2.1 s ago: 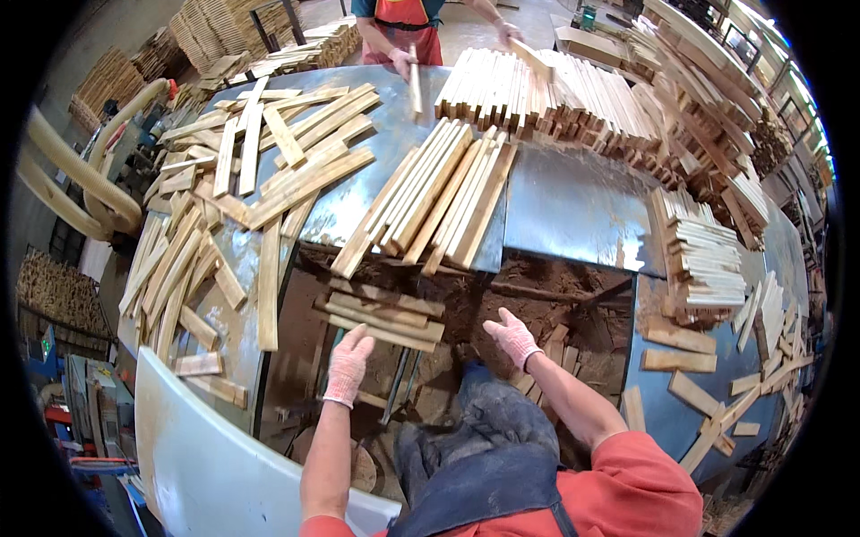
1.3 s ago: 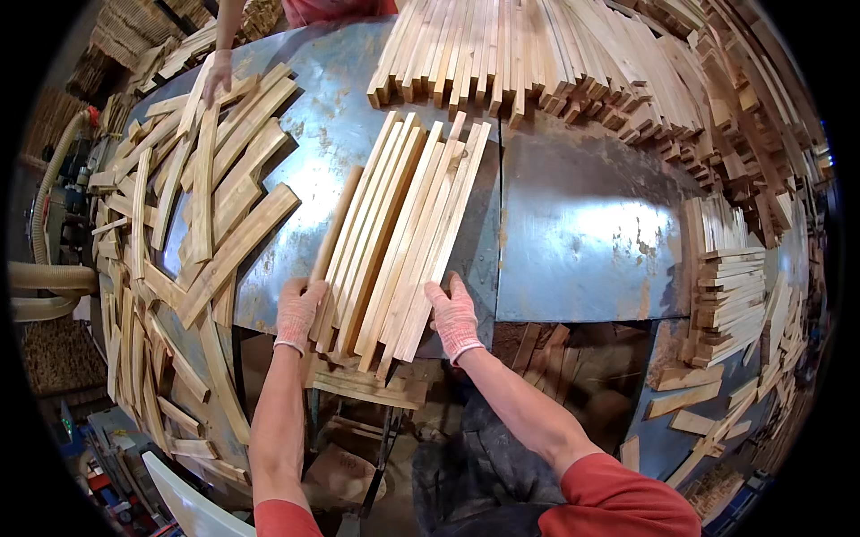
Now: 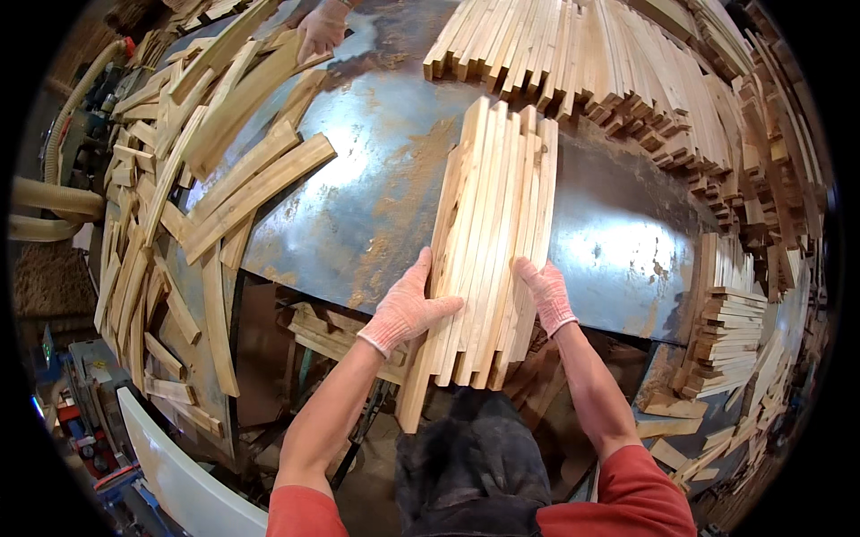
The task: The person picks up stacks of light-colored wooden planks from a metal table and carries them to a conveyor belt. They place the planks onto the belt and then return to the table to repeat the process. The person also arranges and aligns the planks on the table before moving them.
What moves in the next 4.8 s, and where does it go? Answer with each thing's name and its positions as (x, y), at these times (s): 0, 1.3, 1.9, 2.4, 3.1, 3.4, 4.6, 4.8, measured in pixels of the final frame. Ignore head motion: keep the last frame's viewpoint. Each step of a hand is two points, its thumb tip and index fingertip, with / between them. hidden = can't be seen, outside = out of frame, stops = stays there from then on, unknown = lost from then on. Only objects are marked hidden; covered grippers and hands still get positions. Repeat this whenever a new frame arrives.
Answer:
narrow bundle of pale wooden slats: (493, 248) (502, 272) (275, 520) outside outside outside hidden hidden
single brownish wooden plank: (433, 289) (376, 221) (376, 221) hidden hidden hidden hidden hidden
left hand: (459, 303)/(422, 251) (493, 324)/(439, 278) outside/(262, 512) outside outside unknown
right hand: (516, 258)/(518, 256) (537, 268)/(531, 274) (303, 499)/(296, 475) outside outside outside outside outside

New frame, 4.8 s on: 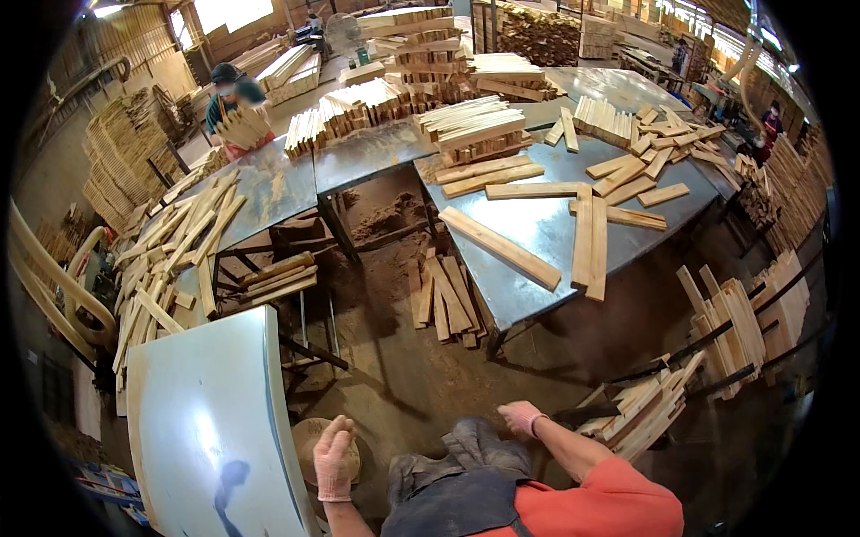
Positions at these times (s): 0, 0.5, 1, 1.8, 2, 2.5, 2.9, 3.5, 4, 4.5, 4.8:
left hand: (341, 432)/(342, 419) (330, 327)/(336, 323) (311, 260)/(319, 261) (326, 214)/(330, 220) (322, 197)/(326, 203) (320, 177)/(325, 185) (330, 151)/(327, 158) (334, 132)/(318, 132) (331, 139)/(319, 136) (331, 139)/(322, 137) (335, 147)/(325, 148)
right hand: (501, 419)/(506, 417) (498, 393)/(503, 401) (430, 298)/(443, 304) (475, 238)/(488, 244) (414, 215)/(424, 221) (376, 171)/(387, 175) (376, 124)/(391, 119) (383, 114)/(398, 104) (381, 119)/(394, 106) (380, 120)/(392, 107) (388, 132)/(405, 122)

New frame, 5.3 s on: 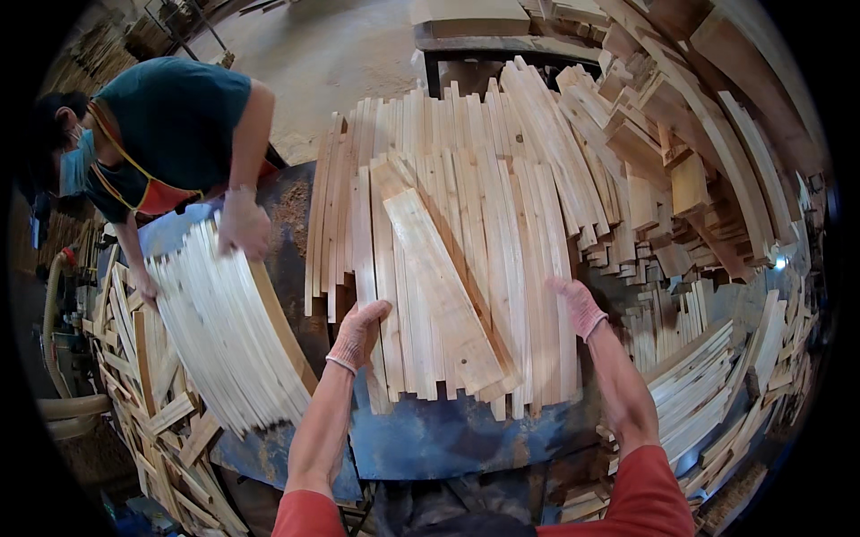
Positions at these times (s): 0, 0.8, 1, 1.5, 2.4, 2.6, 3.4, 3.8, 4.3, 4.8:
wide bundle of pale wooden slats: (470, 282) (445, 479) (409, 521) (288, 528) outside outside outside outside outside outside
pair of flat wide wooden boards: (446, 279) (413, 517) outside outside outside outside hidden hidden outside hidden
left hand: (383, 304)/(387, 304) (363, 506)/(356, 481) outside/(329, 522) outside outside outside outside outside outside outside
right hand: (551, 285)/(542, 288) (554, 492)/(553, 464) (517, 533)/(518, 508) outside/(335, 515) outside outside outside outside outside outside

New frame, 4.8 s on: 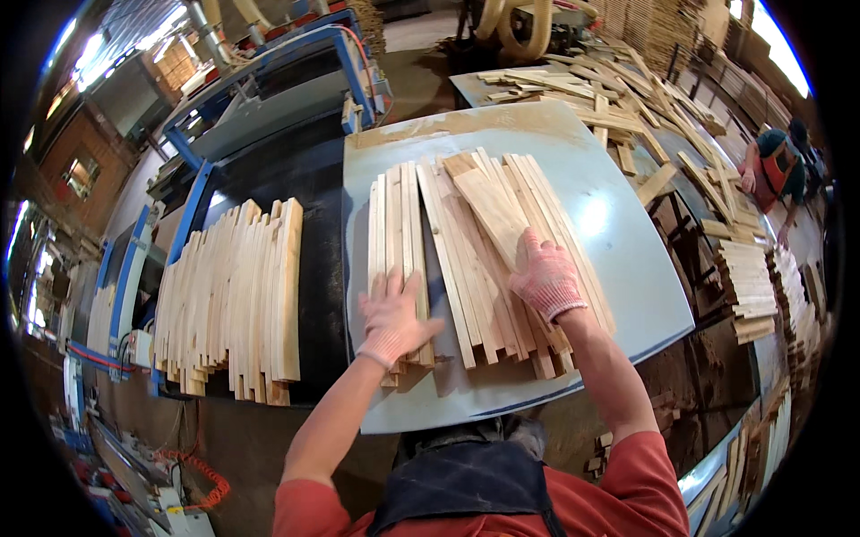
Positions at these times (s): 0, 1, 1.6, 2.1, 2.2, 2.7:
small bunch of pale wooden slats: (398, 268) (309, 283) (300, 288) stops
pair of flat wide wooden boards: (505, 235) (504, 231) (418, 270) (375, 305) (385, 323) (359, 367)
left hand: (441, 325)/(415, 273) (312, 294)/(273, 270) (159, 355)/(133, 351) (141, 347)/(130, 340) (151, 344)/(148, 336) (356, 407)/(384, 386)
right hand: (522, 276)/(536, 233) (524, 279)/(539, 233) (432, 332)/(454, 276) (385, 364)/(415, 320) (389, 385)/(418, 344) (379, 464)/(392, 446)

